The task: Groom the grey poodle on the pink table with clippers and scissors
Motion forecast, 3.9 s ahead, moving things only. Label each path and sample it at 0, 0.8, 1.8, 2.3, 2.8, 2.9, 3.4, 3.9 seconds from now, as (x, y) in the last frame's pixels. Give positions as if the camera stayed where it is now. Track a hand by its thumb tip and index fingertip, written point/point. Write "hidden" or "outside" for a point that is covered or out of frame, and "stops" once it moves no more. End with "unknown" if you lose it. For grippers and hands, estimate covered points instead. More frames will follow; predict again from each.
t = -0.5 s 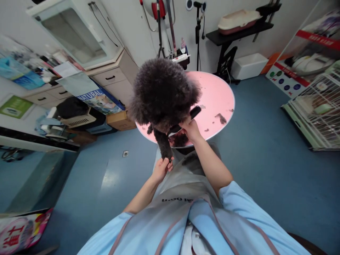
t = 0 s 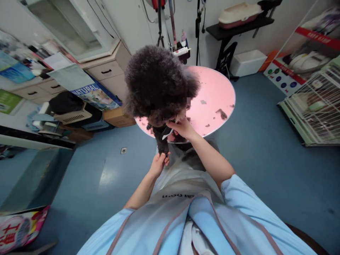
black and white electric clippers: (171, 130) hidden (173, 124) (170, 127) (167, 132) (164, 133) (174, 122) (181, 119)
grey poodle: (160, 92) (158, 92) (155, 92) (156, 89) (157, 86) (157, 83) (159, 82) (159, 80)
left hand: (165, 152)/(169, 154) (165, 151)/(164, 157) (155, 156)/(158, 165) (150, 161)/(151, 171) (150, 160)/(151, 170) (151, 158)/(152, 168) (155, 156)/(158, 163) (158, 155)/(160, 160)

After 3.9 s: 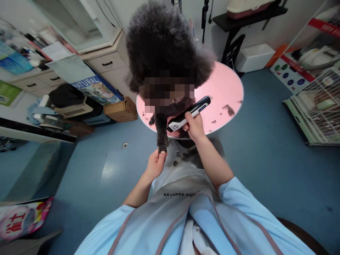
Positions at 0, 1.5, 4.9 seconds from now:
black and white electric clippers: (189, 114) (198, 122) (179, 124)
grey poodle: (167, 71) (157, 94) (167, 87)
left hand: (164, 151)/(166, 156) (163, 152)/(166, 158) (161, 149)/(158, 159)
right hand: (181, 113)/(186, 120) (181, 122)/(190, 113) (177, 118)/(174, 121)

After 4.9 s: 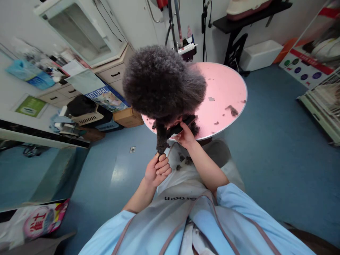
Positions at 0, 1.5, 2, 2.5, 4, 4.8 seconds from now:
black and white electric clippers: (179, 127) (173, 136) (149, 120) (146, 105) (151, 102) (156, 123)
grey poodle: (165, 92) (168, 91) (162, 83) (170, 80) (190, 76) (188, 79)
left hand: (162, 152)/(159, 162) (184, 152)/(180, 150) (180, 150)/(177, 156) (182, 152)/(179, 158) (186, 148)/(187, 153) (189, 153)/(189, 156)
right hand: (177, 121)/(175, 124) (161, 134)/(168, 132) (142, 124)/(149, 122) (136, 104)/(146, 106) (151, 112)/(153, 102) (161, 129)/(162, 123)

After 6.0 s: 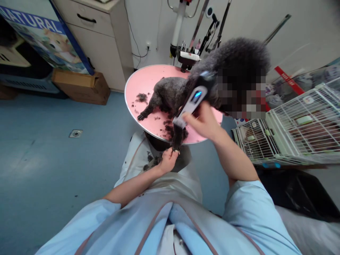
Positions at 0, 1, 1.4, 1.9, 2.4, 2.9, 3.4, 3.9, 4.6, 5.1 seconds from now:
black and white electric clippers: (194, 99) (191, 102) (183, 85) (167, 126) (182, 126) (199, 114) (175, 128) (161, 133) (171, 131) (182, 134)
grey poodle: (207, 85) (187, 77) (181, 69) (188, 76) (187, 75) (177, 82) (183, 83) (192, 82) (197, 81) (200, 80)
left hand: (177, 150)/(178, 154) (172, 153)/(173, 159) (172, 154)/(173, 159) (171, 152)/(172, 158) (165, 147)/(161, 154) (161, 148)/(154, 156) (156, 147)/(151, 159) (160, 145)/(146, 158) stops
right hand: (180, 114)/(184, 101) (179, 116)/(179, 106) (172, 105)/(177, 88) (165, 136)/(164, 125) (184, 135)/(174, 126) (187, 114)/(193, 107) (169, 130)/(173, 124) (157, 130)/(159, 124) (170, 125)/(169, 121) (181, 129)/(178, 125)

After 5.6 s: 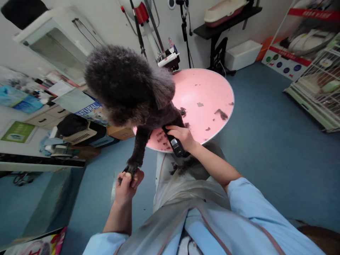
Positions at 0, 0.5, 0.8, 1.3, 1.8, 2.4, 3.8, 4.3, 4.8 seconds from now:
black and white electric clippers: (174, 142) (182, 130) (201, 89) (174, 85) (162, 95) (166, 68) (173, 116) (176, 125) (182, 133)
grey poodle: (137, 95) (142, 96) (148, 102) (137, 89) (133, 89) (127, 95) (129, 96) (127, 95) (132, 96)
left hand: (130, 172)/(132, 185) (149, 156)/(149, 154) (152, 117)/(142, 106) (129, 105)/(127, 96) (120, 97)/(127, 96) (93, 109)/(94, 103) (105, 117)/(108, 108) (102, 113)/(110, 106) (108, 111)/(111, 103)
right hand: (169, 141)/(166, 136) (176, 133)/(175, 126) (183, 101)/(189, 90) (162, 100)/(169, 92) (151, 107)/(155, 97) (155, 95)/(159, 86) (166, 123)/(167, 113) (171, 132)/(170, 122) (175, 135)/(177, 126)

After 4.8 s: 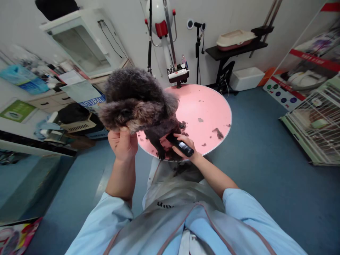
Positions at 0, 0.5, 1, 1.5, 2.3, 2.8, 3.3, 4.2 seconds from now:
black and white electric clippers: (180, 145) (172, 145) (168, 145) (173, 148) (167, 155) (192, 100) (178, 111) (174, 130)
grey poodle: (143, 110) (144, 105) (144, 104) (144, 104) (146, 103) (144, 112) (142, 114) (137, 120)
left hand: (125, 125)/(127, 116) (126, 122)/(130, 114) (125, 118)/(131, 114) (130, 120)/(134, 114) (127, 120)/(130, 112) (177, 137)/(172, 133) unknown
right hand: (173, 146)/(176, 138) (166, 150)/(169, 142) (161, 149)/(166, 139) (159, 149)/(167, 140) (162, 154)/(162, 150) (181, 110)/(187, 102) (170, 117)/(173, 112) (168, 137)/(172, 132)

